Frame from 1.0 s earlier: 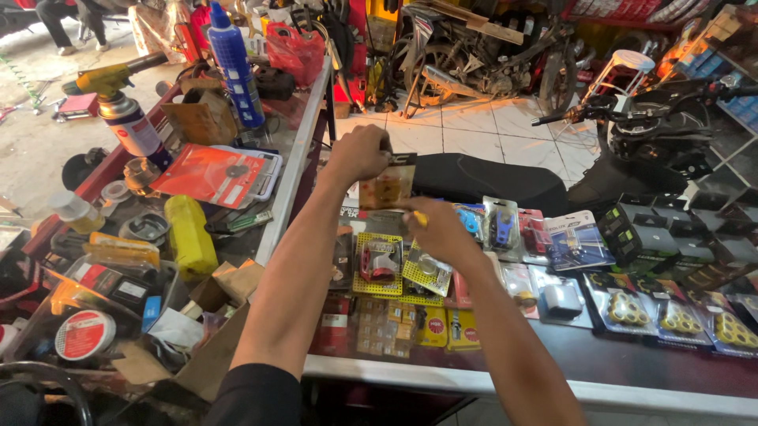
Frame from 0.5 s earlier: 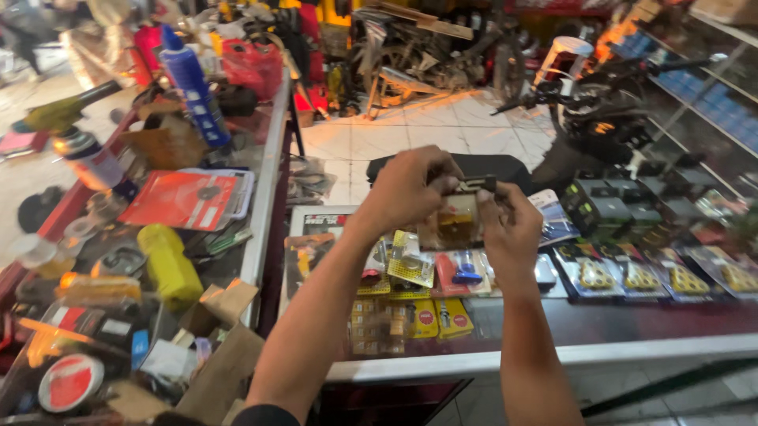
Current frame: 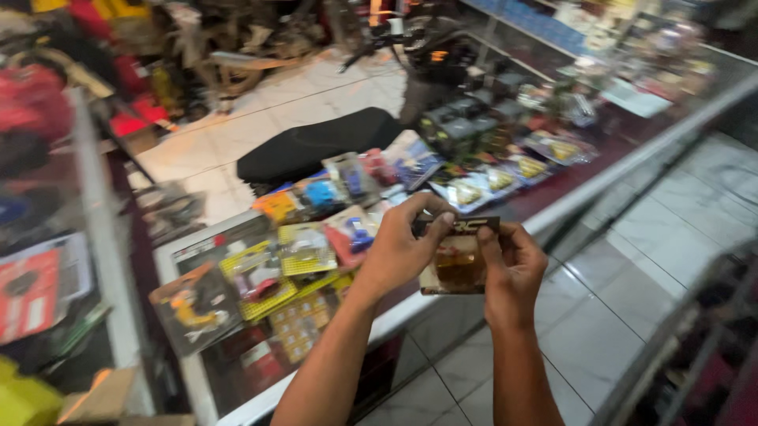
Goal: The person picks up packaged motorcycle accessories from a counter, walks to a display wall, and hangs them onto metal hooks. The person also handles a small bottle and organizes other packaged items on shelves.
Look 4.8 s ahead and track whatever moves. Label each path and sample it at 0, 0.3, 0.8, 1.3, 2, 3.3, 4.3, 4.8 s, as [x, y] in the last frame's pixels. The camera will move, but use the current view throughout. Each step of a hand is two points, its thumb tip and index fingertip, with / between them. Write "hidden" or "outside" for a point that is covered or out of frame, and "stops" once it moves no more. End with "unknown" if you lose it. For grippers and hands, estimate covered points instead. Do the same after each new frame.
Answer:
amber motorcycle accessory in a blister pack with black header: [457, 257] [584, 321] outside outside hidden hidden hidden hidden
left hand: [452, 217]/[450, 212] [593, 279]/[588, 276] outside outside unknown
right hand: [485, 231]/[483, 228] [624, 301]/[617, 299] outside outside unknown

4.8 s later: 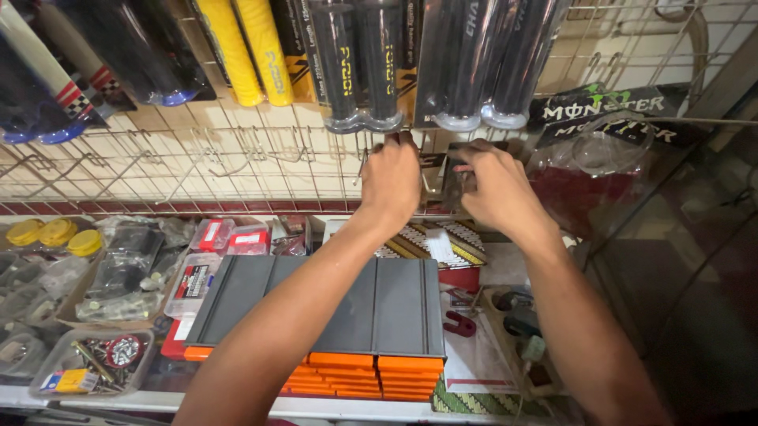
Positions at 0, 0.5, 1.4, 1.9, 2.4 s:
left hand: [400, 173]/[401, 164] [401, 159]/[403, 149] [399, 160]/[404, 136] [400, 220]/[402, 171] [298, 329]/[266, 297]
right hand: [471, 187]/[455, 149] [441, 194]/[433, 173] [429, 195]/[432, 185] [457, 209]/[455, 177] [345, 375]/[324, 333]

